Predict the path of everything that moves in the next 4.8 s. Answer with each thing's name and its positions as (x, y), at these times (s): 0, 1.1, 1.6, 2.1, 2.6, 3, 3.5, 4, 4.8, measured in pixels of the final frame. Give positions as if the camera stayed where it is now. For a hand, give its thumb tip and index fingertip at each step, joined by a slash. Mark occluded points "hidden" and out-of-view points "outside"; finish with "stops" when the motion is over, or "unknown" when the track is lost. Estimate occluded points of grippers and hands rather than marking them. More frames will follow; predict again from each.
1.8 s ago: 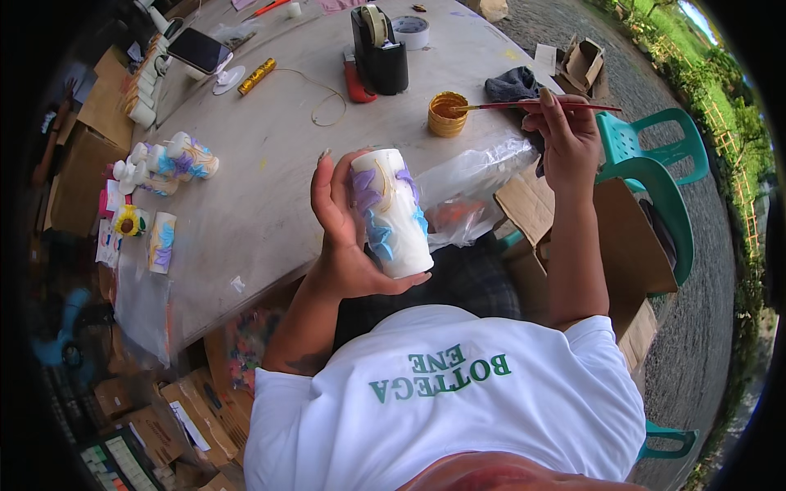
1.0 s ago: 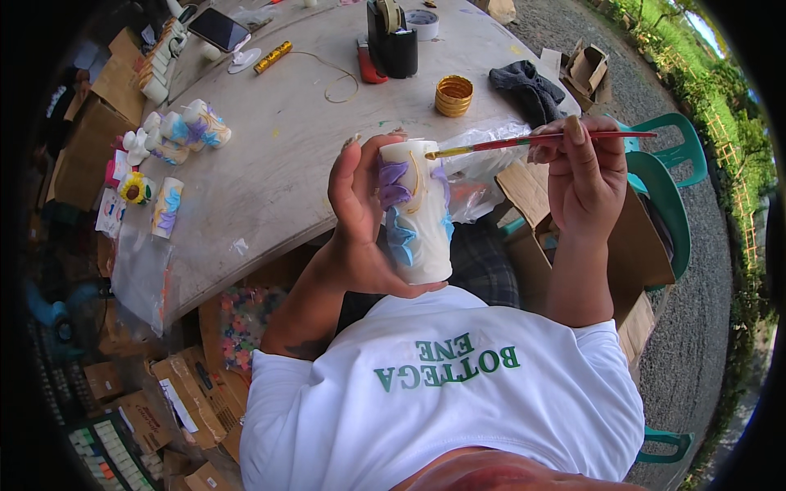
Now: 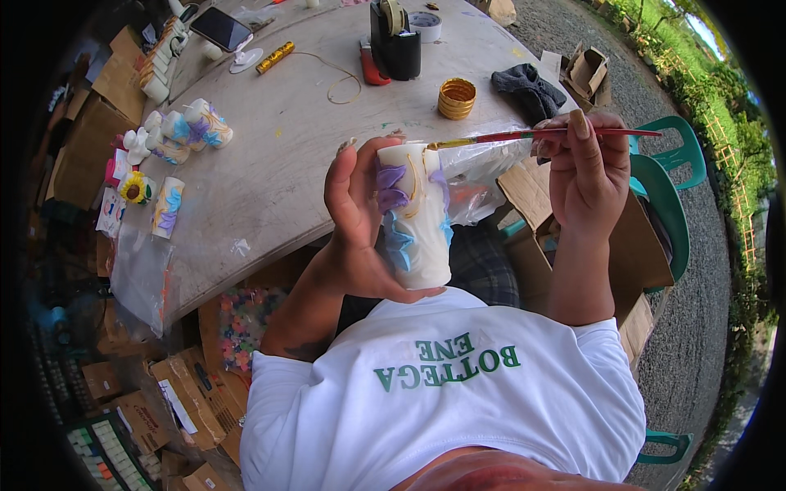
white candle with purple and blue flowers: (414, 216) (406, 214) (404, 200) (399, 194) (397, 191) (395, 193) (396, 193) (396, 186) (394, 180)
red-handled paintbrush: (545, 133) (547, 139) (546, 152) (537, 154) (537, 176) (549, 178) (531, 168) (531, 175) (534, 178)
left hand: (440, 285)/(346, 144) (432, 290)/(326, 139) (439, 258)/(336, 140) (437, 256)/(329, 132) (435, 253)/(323, 129) (431, 260)/(320, 126) (430, 265)/(320, 127) (432, 245)/(330, 119) (424, 232)/(336, 116)
right hand: (585, 131)/(581, 118) (582, 130)/(583, 124) (577, 146)/(580, 136) (559, 148)/(570, 139) (560, 167)/(567, 157) (578, 168)/(588, 159) (562, 163)/(572, 154) (554, 176)/(566, 160) (555, 180)/(572, 168)

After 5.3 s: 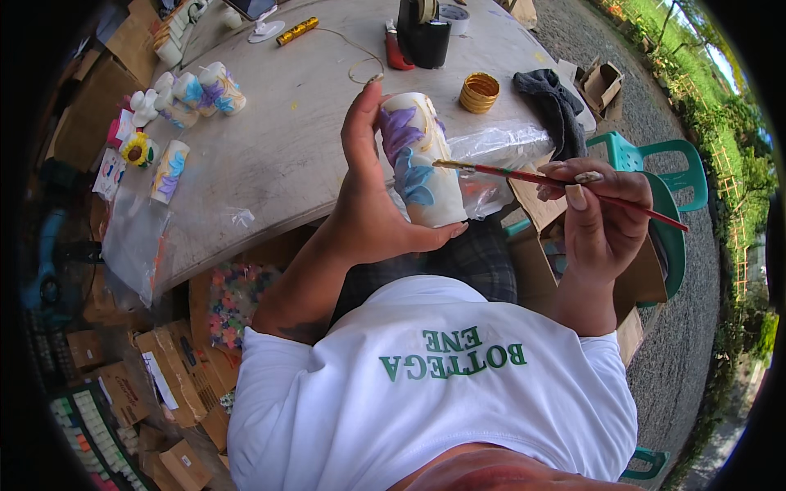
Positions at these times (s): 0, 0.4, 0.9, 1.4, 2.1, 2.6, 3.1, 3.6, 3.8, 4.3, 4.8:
white candle with purple and blue flowers: (421, 160) (423, 163) (422, 163) (419, 160) (416, 154) (417, 153) (418, 153) (415, 153) (413, 150) stops
red-handled paintbrush: (561, 184) (555, 180) (559, 185) (563, 194) (556, 208) (558, 192) (561, 190) (557, 209) (553, 218) (556, 204) (554, 190)
left hand: (445, 217)/(377, 84) (453, 226)/(382, 87) (453, 226)/(382, 91) (451, 224)/(360, 87) (455, 218)/(354, 85) (452, 220)/(348, 81) (451, 222)/(348, 78) (454, 213)/(354, 81) (450, 204)/(352, 77) (447, 200)/(347, 78) (453, 200)/(354, 81)
right hand: (573, 194)/(594, 180) (567, 193)/(586, 174) (571, 196)/(589, 181) (584, 206)/(602, 193) (571, 215)/(595, 202) (586, 200)/(600, 190) (598, 194)/(603, 182) (577, 223)/(599, 210) (571, 229)/(594, 216) (580, 220)/(598, 209) (582, 191)/(591, 182)

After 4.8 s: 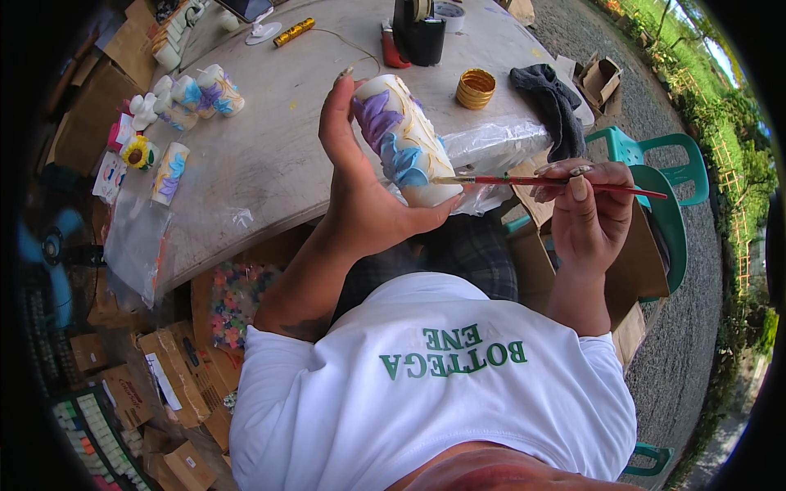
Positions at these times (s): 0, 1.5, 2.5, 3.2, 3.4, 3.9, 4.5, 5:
white candle with purple and blue flowers: (405, 141) (408, 139) (408, 155) (410, 163) stops
red-handled paintbrush: (549, 182) (547, 173) (554, 73) (529, 142) (526, 144) (542, 153) (548, 150) (557, 178)
left hand: (449, 195)/(347, 79) (445, 195)/(333, 78) (411, 220)/(352, 81) (408, 231)/(363, 82) (407, 230)/(361, 80) unknown
right hand: (578, 183)/(587, 173) (587, 178)/(593, 167) (549, 66)/(552, 68) (571, 138)/(567, 136) (567, 141)/(564, 136) (570, 160)/(579, 150) (575, 159)/(586, 150) (563, 191)/(593, 184)

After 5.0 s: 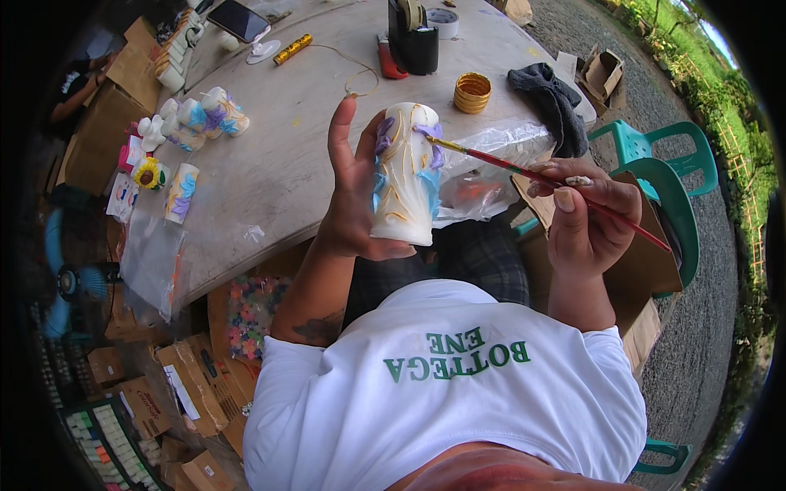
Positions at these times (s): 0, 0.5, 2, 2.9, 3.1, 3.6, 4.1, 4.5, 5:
white candle with purple and blue flowers: (408, 173) hidden (401, 168) (400, 169) (398, 167) (393, 157) stops
red-handled paintbrush: (549, 182) (548, 190) (553, 192) (530, 212) (532, 220) (525, 210) (520, 187) (529, 201) (527, 194)
right hand: (557, 195)/(586, 185) (550, 203)/(580, 193) (556, 203)/(585, 193) (547, 231)/(577, 218) (554, 239)/(583, 227) (546, 232)/(577, 219) (543, 206)/(565, 194) (551, 219)/(576, 206) (555, 211)/(575, 195)

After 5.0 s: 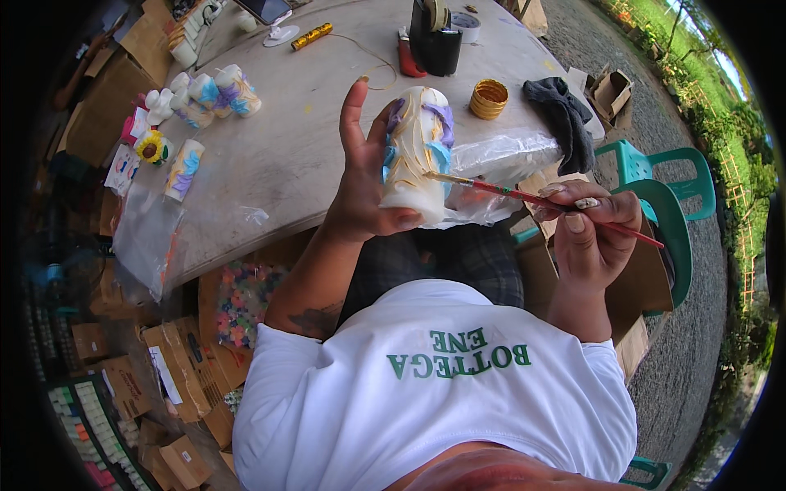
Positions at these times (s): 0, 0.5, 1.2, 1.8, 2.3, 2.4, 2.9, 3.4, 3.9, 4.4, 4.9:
white candle with purple and blue flowers: (418, 153) (415, 151) (416, 155) (426, 163) (428, 166) (427, 166) (427, 165) (434, 169) (436, 169) (434, 166) (428, 161)
red-handled paintbrush: (544, 201) (534, 185) (540, 189) (541, 176) (532, 161) (531, 161) (541, 174) (545, 165) (539, 160) (541, 166) (582, 151)
left hand: (421, 212)/(362, 83) (415, 204)/(363, 82) (417, 215)/(364, 83) (428, 227)/(373, 84) (431, 231)/(377, 85) (430, 231)/(376, 84) (434, 232)/(375, 86) (448, 241)/(391, 93) (448, 239)/(391, 90) (446, 237)/(385, 89) (449, 226)/(379, 92)
right hand: (570, 220)/(589, 207) (572, 194)/(583, 185) (578, 191)/(586, 180) (578, 173)/(584, 162) (571, 153)/(574, 146) (572, 155)/(575, 147) (579, 164)/(584, 157) (575, 161)/(581, 154) (570, 160)/(576, 152) (578, 167)/(582, 156) (617, 159)/(620, 150)

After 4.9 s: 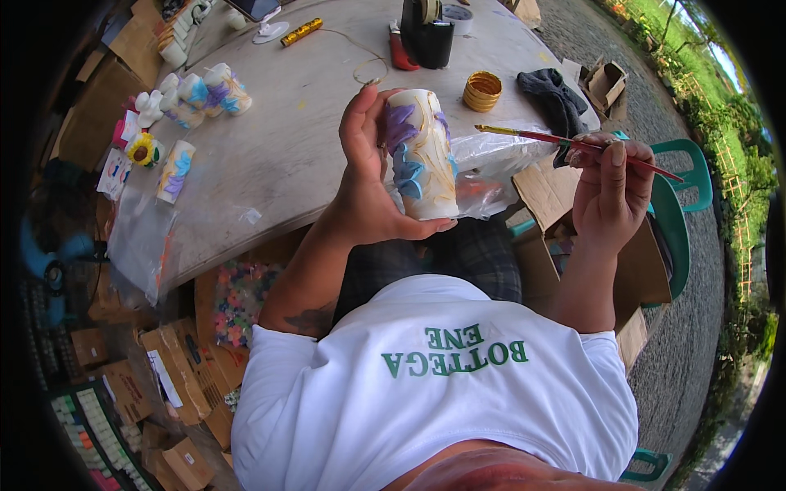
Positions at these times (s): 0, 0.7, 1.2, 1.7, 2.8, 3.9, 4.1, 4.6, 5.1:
red-handled paintbrush: (580, 144) (507, 65) (563, 147) (551, 211) (547, 215) (538, 225) (545, 221) (537, 227) (530, 227)
left hand: (445, 221)/(370, 86) (428, 208)/(366, 95) (441, 195)/(382, 90) (437, 187)/(392, 93) (445, 198)/(395, 96) (441, 194)/(396, 93) (441, 193)/(395, 92) (442, 194)/(395, 94) (435, 187)/(392, 91)
right hand: (616, 151)/(618, 143) (499, 72)/(506, 71) (600, 146)/(596, 139) (550, 219)/(570, 205) (543, 222)/(565, 210) (525, 230)/(546, 226) (528, 223)/(554, 218) (524, 232)/(546, 228) (514, 232)/(535, 229)

